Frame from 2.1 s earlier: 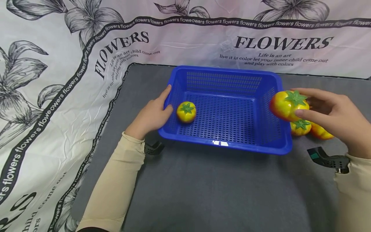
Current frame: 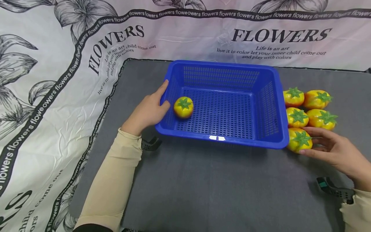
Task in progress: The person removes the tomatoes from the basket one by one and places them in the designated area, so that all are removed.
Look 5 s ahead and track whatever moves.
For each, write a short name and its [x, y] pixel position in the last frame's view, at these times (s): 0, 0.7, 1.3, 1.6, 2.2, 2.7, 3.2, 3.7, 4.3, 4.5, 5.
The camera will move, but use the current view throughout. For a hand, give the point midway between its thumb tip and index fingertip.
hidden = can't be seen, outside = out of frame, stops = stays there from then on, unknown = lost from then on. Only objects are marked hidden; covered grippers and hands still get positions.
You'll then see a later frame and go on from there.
right hand: [301, 139] [308, 138] [315, 129] [315, 124] [311, 118] [300, 107] [290, 92] [278, 81] [250, 76] [243, 75] [226, 73]

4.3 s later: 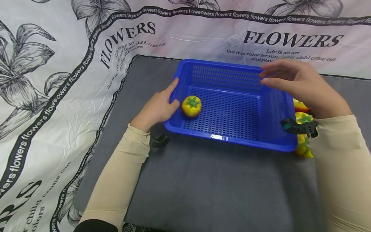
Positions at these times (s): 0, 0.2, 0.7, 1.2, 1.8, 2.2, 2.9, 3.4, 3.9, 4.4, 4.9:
yellow-red tomato with green stem: [192, 106] [192, 106] [192, 106] [192, 106] [192, 106] [192, 106] [192, 106] [191, 106] [191, 107] [195, 102] [203, 92]
right hand: [263, 78] [256, 76] [238, 74] [220, 72] [205, 75] [202, 81] [196, 98] [195, 105] [195, 106] [198, 101] [206, 90]

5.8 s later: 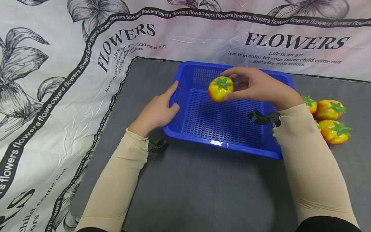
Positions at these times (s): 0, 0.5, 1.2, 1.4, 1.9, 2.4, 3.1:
yellow-red tomato with green stem: [221, 89] [229, 90] [252, 92] [260, 94] [286, 99] [310, 104] [331, 118]
right hand: [224, 88] [233, 88] [256, 91] [266, 93] [292, 100] [315, 104] [337, 115]

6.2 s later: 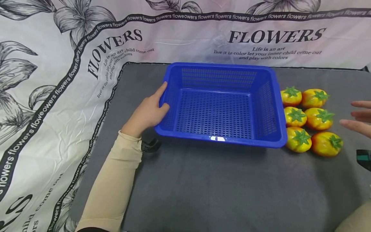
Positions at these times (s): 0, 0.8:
right hand: [352, 107] [299, 79]

